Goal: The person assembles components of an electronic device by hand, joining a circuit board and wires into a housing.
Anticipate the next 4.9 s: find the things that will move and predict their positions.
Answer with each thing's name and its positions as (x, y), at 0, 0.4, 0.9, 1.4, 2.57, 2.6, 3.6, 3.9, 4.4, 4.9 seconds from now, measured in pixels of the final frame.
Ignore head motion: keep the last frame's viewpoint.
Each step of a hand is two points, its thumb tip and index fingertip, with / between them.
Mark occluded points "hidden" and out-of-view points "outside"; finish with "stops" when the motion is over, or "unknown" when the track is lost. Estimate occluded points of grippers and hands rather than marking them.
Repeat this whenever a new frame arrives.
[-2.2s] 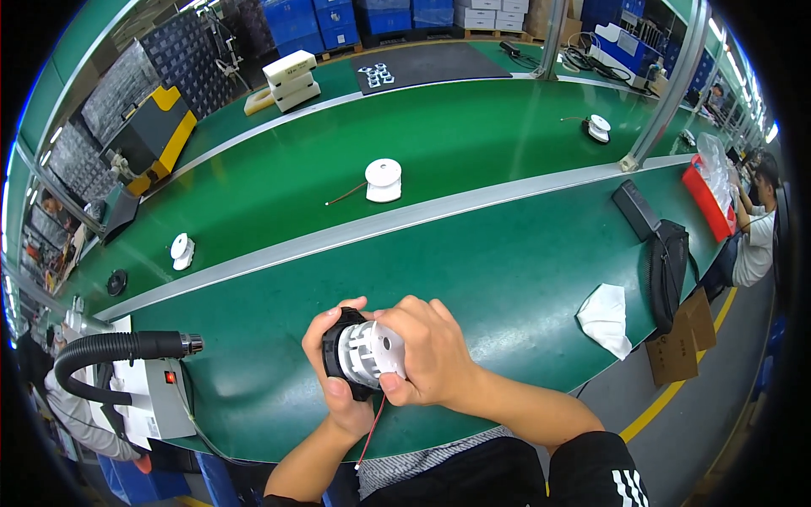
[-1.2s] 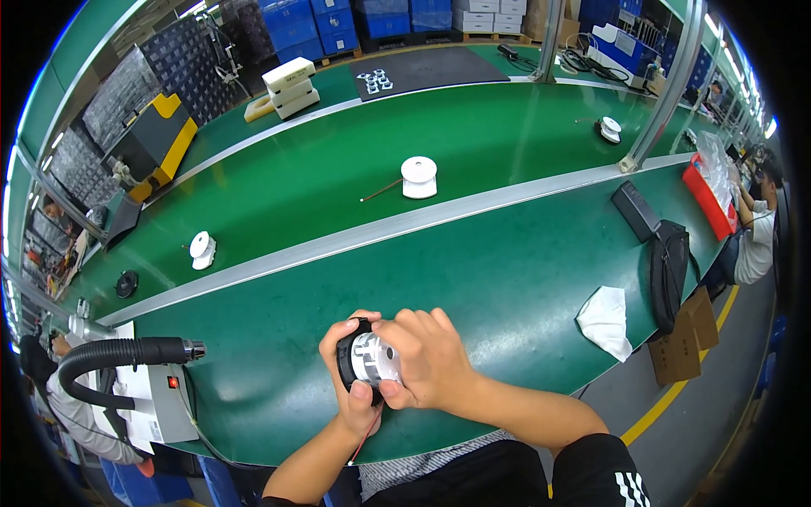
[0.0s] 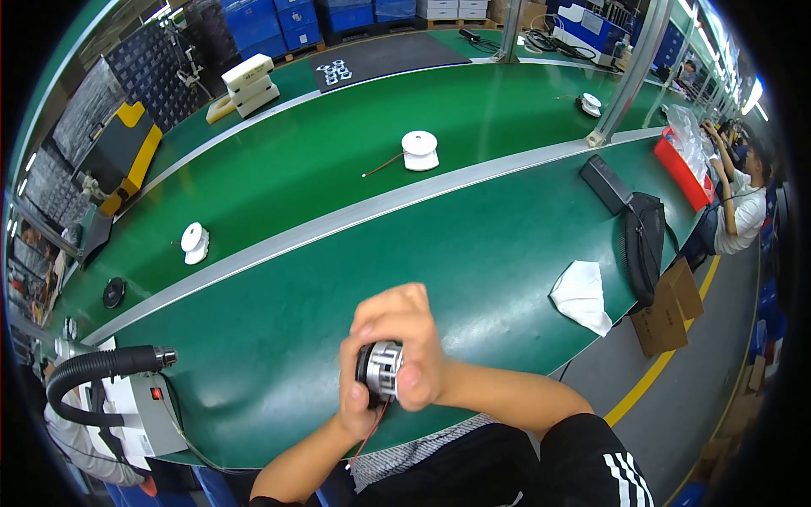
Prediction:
white plastic module with red wire: (387, 368) (300, 350) (294, 174) (427, 158) stops
round black housing with white insert: (365, 368) (292, 336) (339, 167) (459, 139) stops
white plastic module with red wire: (419, 150) (419, 150) (419, 150) (458, 142) (402, 290) stops
white plastic module with red wire: (194, 242) (194, 242) (194, 242) (194, 242) (266, 221) (262, 231) (265, 339) (243, 392) (321, 382) (334, 382)
round black housing with white insert: hidden hidden hidden hidden hidden hidden outside (230, 437) (206, 422) (213, 353)
round black housing with white insert: hidden hidden hidden hidden hidden hidden outside (246, 428) (224, 410) (218, 419)
left hand: (352, 389)/(375, 328) (278, 337)/(294, 289) (269, 311)/(281, 289) (275, 309)/(279, 291) outside outside outside (258, 452)/(215, 417) (233, 428)/(187, 396) (176, 353)/(193, 315)
right hand: (399, 372)/(364, 322) (340, 358)/(316, 294) (350, 153)/(364, 119) (454, 136)/(467, 107) (275, 198)/(259, 171) (275, 198)/(257, 173) (310, 303)/(292, 267) (291, 328)/(274, 287) (360, 293)/(322, 294) (391, 286)/(351, 277)

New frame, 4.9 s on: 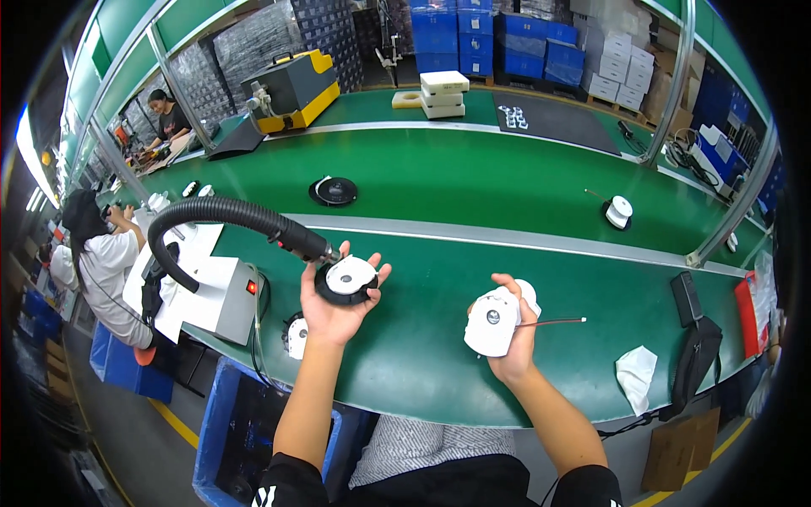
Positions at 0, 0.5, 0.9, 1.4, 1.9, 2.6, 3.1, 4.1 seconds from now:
white plastic module with red wire: (492, 322) (485, 325) (387, 291) (370, 275) (392, 294) (500, 312) (469, 309) (462, 319)
round black housing with white insert: (346, 280) (358, 271) (338, 273) (339, 274) (357, 270) (414, 278) (418, 321) (427, 331)
left hand: (311, 262)/(346, 243) (318, 257)/(348, 235) (296, 269)/(317, 253) (298, 265)/(316, 253) (313, 258)/(339, 238) (388, 244)/(439, 227) (425, 308)/(442, 267) (439, 321)/(451, 276)
right hand: (525, 294)/(497, 276) (515, 295)/(488, 281) (409, 256)/(382, 258) (389, 244)/(360, 253) (407, 257)/(375, 265) (529, 271)/(482, 264) (476, 315)/(481, 275) (458, 329)/(462, 290)

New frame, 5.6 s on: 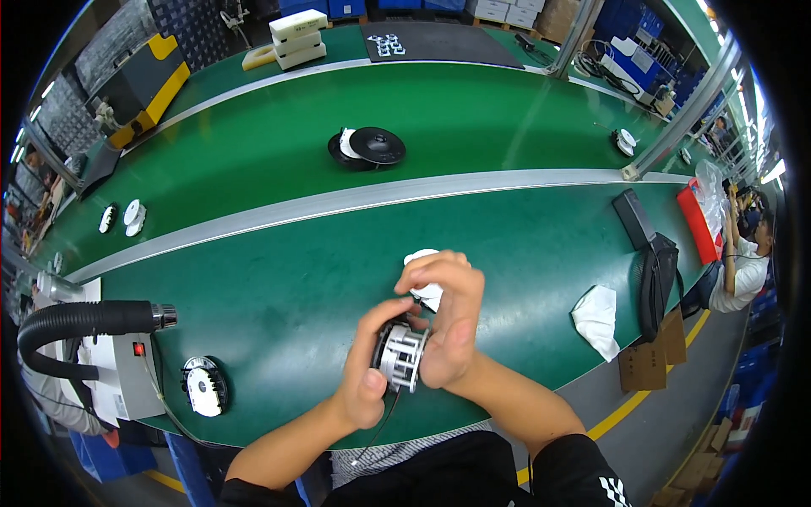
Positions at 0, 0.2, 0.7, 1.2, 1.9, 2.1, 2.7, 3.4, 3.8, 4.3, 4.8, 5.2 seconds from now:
white plastic module with red wire: (424, 279) (424, 279) (424, 279) (424, 279) (424, 279) (424, 279) (424, 279) (424, 279) (428, 276) (400, 292) (259, 308) (241, 305)
white plastic module with red wire: (404, 356) (338, 335) (405, 228) (504, 138) (606, 150) stops
round black housing with white insert: (384, 351) (314, 333) (381, 229) (492, 142) (600, 155) stops
round black housing with white insert: (376, 144) (376, 144) (376, 144) (376, 144) (467, 140) (462, 140) (539, 227) (258, 287) (220, 308) (198, 304) stops
round black housing with white insert: (347, 150) (347, 150) (347, 150) (347, 150) (417, 153) (426, 153) (522, 243) (497, 229) stops
left hand: (374, 377)/(398, 300) (301, 327)/(325, 260) (286, 294)/(292, 247) (291, 284)/(306, 256) (458, 166)/(456, 108) (451, 172)/(446, 130) (496, 257)/(521, 205) (212, 269)/(251, 228) (192, 295)/(199, 253) (181, 298)/(196, 264) (190, 294)/(203, 265) (186, 290)/(198, 263)
right hand: (454, 329)/(413, 279) (372, 351)/(371, 272) (419, 246)/(412, 162) (494, 119)/(504, 96) (515, 245)/(522, 236) (509, 246)/(518, 238) (557, 214)/(563, 215) (506, 248)/(506, 233) (413, 287)/(412, 251) (398, 281)/(388, 247) (252, 266)/(232, 265) (241, 257)/(217, 268)

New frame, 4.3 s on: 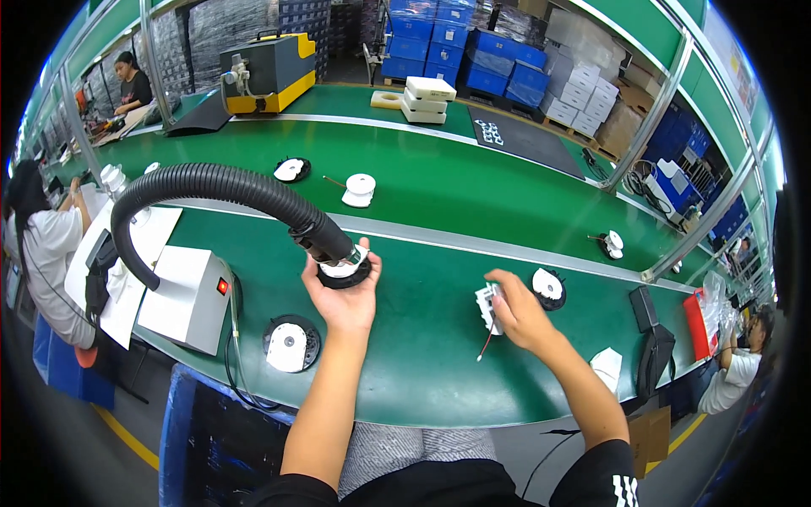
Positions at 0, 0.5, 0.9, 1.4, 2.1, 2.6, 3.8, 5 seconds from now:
white plastic module with red wire: (492, 308) (382, 291) (370, 283) (386, 284) (507, 329) (532, 313) (491, 313) (524, 326)
round black housing with white insert: (343, 266) (333, 268) (333, 269) (349, 266) (443, 282) (523, 272) (497, 288) (528, 311)
left hand: (310, 258)/(330, 239) (302, 262)/(321, 244) (302, 257)/(321, 241) (305, 257)/(328, 239) (360, 259)/(405, 247) (448, 255)/(487, 259) (457, 291)/(481, 286) (500, 347)/(500, 320)
right hand: (495, 299)/(492, 275) (398, 256)/(370, 251) (392, 246)/(357, 248) (403, 254)/(372, 254) (518, 289)/(475, 287) (567, 308)/(530, 279) (473, 336)/(480, 302) (538, 325)/(516, 291)

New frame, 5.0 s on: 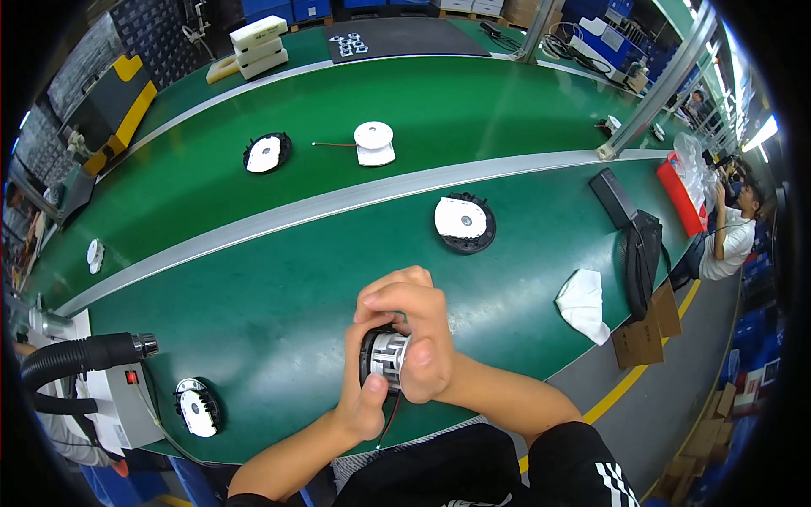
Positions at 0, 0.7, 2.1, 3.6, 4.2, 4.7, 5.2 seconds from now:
white plastic module with red wire: (392, 359) (334, 320) (577, 133) stops
round black housing with white insert: (370, 357) (307, 328) (570, 139) stops
white plastic module with red wire: (374, 143) (374, 143) (496, 174) (465, 281) (249, 336) (208, 351) (200, 341)
round black housing with white insert: (267, 153) (267, 153) (267, 153) (217, 336) (178, 339) (175, 341) (180, 336)
left hand: (378, 379)/(387, 314) (282, 312)/(303, 260) (302, 243)/(302, 227) (178, 326)/(190, 290) (169, 315)/(169, 284) (165, 342)/(164, 313) (168, 337)/(167, 307)
right hand: (414, 353)/(367, 296) (350, 335)/(330, 258) (503, 149)/(480, 134) (489, 212)/(439, 202) (290, 242)/(253, 247) (238, 286)/(211, 301) (227, 278)/(198, 284)

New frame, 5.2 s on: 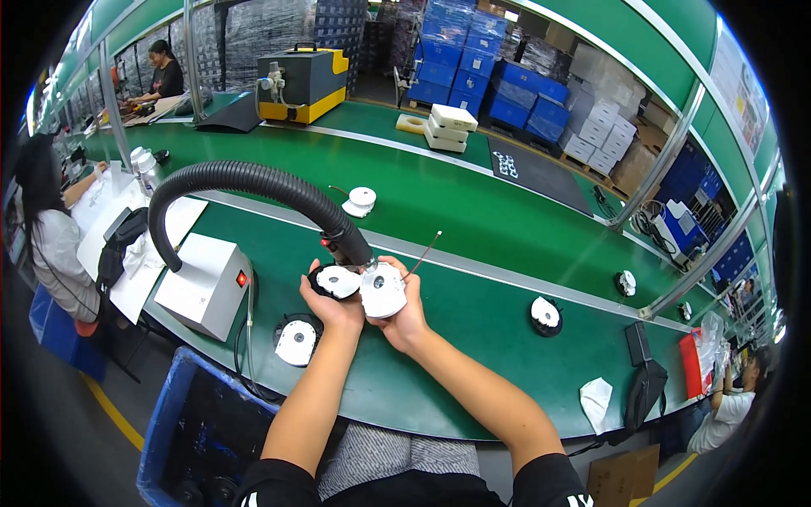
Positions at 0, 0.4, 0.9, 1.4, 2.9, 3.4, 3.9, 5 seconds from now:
white plastic module with red wire: (383, 290) (395, 293) (594, 321) (611, 285) (514, 298) (526, 294) (546, 312) (451, 224)
round black housing with white insert: (336, 281) (342, 281) (453, 311) (513, 293) (513, 285) (508, 295) (533, 314) (448, 233)
left hand: (301, 277)/(316, 258) (307, 271)/(329, 252) (374, 274)/(419, 271) (418, 273)/(453, 268) (460, 332)/(469, 308) (464, 338)/(465, 318) (478, 371)/(487, 348) (396, 205)/(419, 205)
right hand: (405, 269)/(379, 260) (406, 273)/(380, 262) (513, 309)/(483, 299) (540, 310)/(513, 300) (468, 353)/(475, 329) (490, 351)/(484, 309) (526, 347)/(502, 318) (528, 302)/(498, 274)

